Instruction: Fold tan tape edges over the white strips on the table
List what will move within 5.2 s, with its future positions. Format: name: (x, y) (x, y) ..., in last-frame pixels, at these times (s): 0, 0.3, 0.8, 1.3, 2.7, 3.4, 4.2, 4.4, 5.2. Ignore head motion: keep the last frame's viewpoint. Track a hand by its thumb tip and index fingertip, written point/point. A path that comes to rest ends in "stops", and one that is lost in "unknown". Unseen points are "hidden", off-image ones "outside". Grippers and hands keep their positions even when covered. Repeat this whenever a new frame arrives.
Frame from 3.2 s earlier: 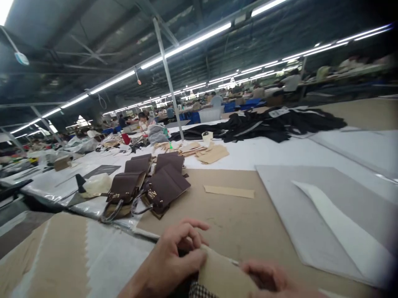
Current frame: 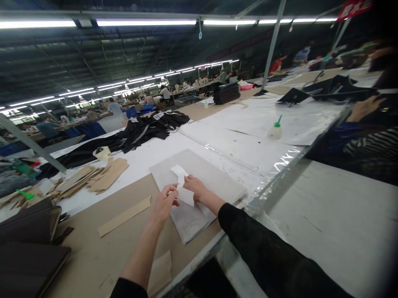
white strip: (183, 189) (177, 211) outside outside (136, 293) (130, 296) (131, 296) (131, 296) outside
left hand: (179, 190)/(179, 191) (160, 225)/(164, 224) outside outside outside/(110, 289) outside/(93, 296) outside outside outside
right hand: (180, 191)/(179, 185) (176, 186)/(177, 184) outside outside (163, 270)/(169, 271) (160, 269)/(171, 270) (159, 269)/(173, 265) (160, 268)/(173, 264) (170, 268)/(154, 280)

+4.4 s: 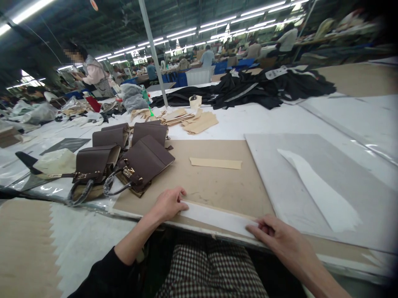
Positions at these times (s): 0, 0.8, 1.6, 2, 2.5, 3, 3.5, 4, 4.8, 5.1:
left hand: (186, 206)/(186, 197) (191, 221)/(202, 217) (190, 226)/(203, 219) (192, 223)/(203, 218) (246, 239)/(258, 236) (246, 241)/(258, 235) (245, 242)/(259, 235) (247, 244)/(260, 237) (247, 247)/(256, 237) (249, 246)/(256, 237)
right hand: (249, 225)/(261, 232) (265, 234)/(244, 228) (198, 252)/(209, 219) (263, 255)/(266, 232) (275, 256)/(266, 238) (279, 259)/(264, 238) (277, 257)/(262, 233) (271, 251)/(258, 231) (278, 247)/(257, 233) (277, 251)/(257, 241)

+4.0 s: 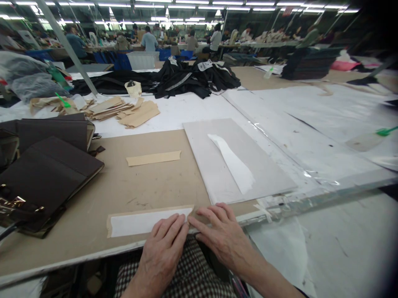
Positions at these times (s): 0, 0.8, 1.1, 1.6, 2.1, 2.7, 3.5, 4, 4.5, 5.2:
left hand: (179, 238)/(190, 224) (180, 240)/(187, 226) (181, 239)/(187, 226) (182, 230)/(188, 219) (180, 224)/(187, 211) (179, 224)/(186, 210) (179, 223)/(186, 215) (178, 222)/(185, 214) (179, 222)/(186, 216) (126, 212)/(128, 209)
right hand: (200, 231)/(188, 219) (203, 228)/(187, 223) (202, 232)/(187, 231) (204, 223)/(190, 215) (208, 217)/(194, 211) (201, 218)/(190, 211) (206, 218)/(191, 213) (201, 218)/(187, 212) (199, 223)/(186, 209) (165, 242)/(146, 239)

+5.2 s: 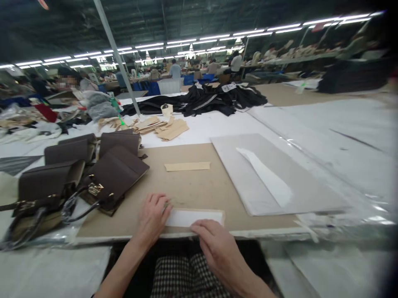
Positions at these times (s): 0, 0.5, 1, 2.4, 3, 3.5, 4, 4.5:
left hand: (171, 206)/(172, 204) (164, 218)/(163, 209) (150, 221)/(159, 203) (146, 239)/(159, 226) (145, 234)/(157, 229) (149, 225)/(156, 218) (156, 215)/(157, 219) (157, 216)/(158, 218)
right hand: (206, 234)/(191, 228) (177, 233)/(164, 231) (177, 231)/(162, 227) (172, 234)/(159, 233) (172, 236)/(156, 227) stops

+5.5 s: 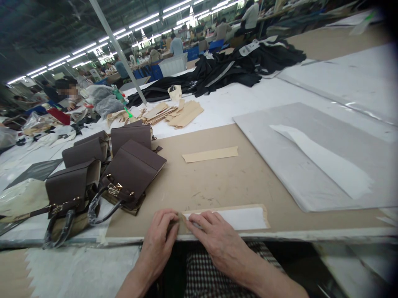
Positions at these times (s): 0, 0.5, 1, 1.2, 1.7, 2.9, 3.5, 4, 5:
white strip: (227, 219) (228, 218) (229, 218) (229, 218) (229, 218) (229, 218) (229, 219) (229, 218) (238, 222)
left hand: (176, 224)/(179, 224) (181, 219)/(183, 219) (181, 219)/(183, 215) (181, 219)/(183, 215) (181, 219)/(184, 215) (180, 224)/(186, 219) (179, 222)/(183, 220) (181, 227)/(190, 218) (186, 221)/(180, 209)
right hand: (206, 239)/(184, 222) (204, 238)/(186, 223) (204, 238)/(186, 222) (205, 239)/(187, 222) (205, 238)/(187, 222) (205, 239)/(185, 221) (205, 239)/(186, 222) (204, 237)/(186, 221) (191, 224)/(183, 213)

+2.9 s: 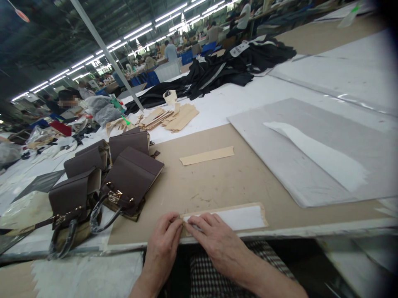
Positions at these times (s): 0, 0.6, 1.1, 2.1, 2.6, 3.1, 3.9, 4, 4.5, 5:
wide tan tape strip: (225, 217) (225, 217) (225, 216) (229, 219) (213, 245) (215, 284) outside (248, 297) outside outside
white strip: (226, 219) (227, 219) (226, 219) (235, 222) (208, 244) (216, 287) outside outside outside outside
left hand: (179, 228)/(184, 222) (178, 226)/(181, 223) (180, 231)/(188, 221) (183, 224)/(178, 212) (183, 230)/(182, 231) (200, 260)/(207, 270) (227, 288)/(237, 274) (227, 286)/(236, 271) (221, 284)/(231, 277) (230, 280)/(223, 264)
right hand: (204, 241)/(184, 224) (204, 241)/(184, 225) (203, 239)/(185, 224) (190, 227)/(181, 216) (185, 226)/(189, 227) (205, 262)/(209, 266) (240, 284)/(221, 270) (241, 285)/(220, 268) (237, 279)/(228, 279) (236, 276)/(229, 280)

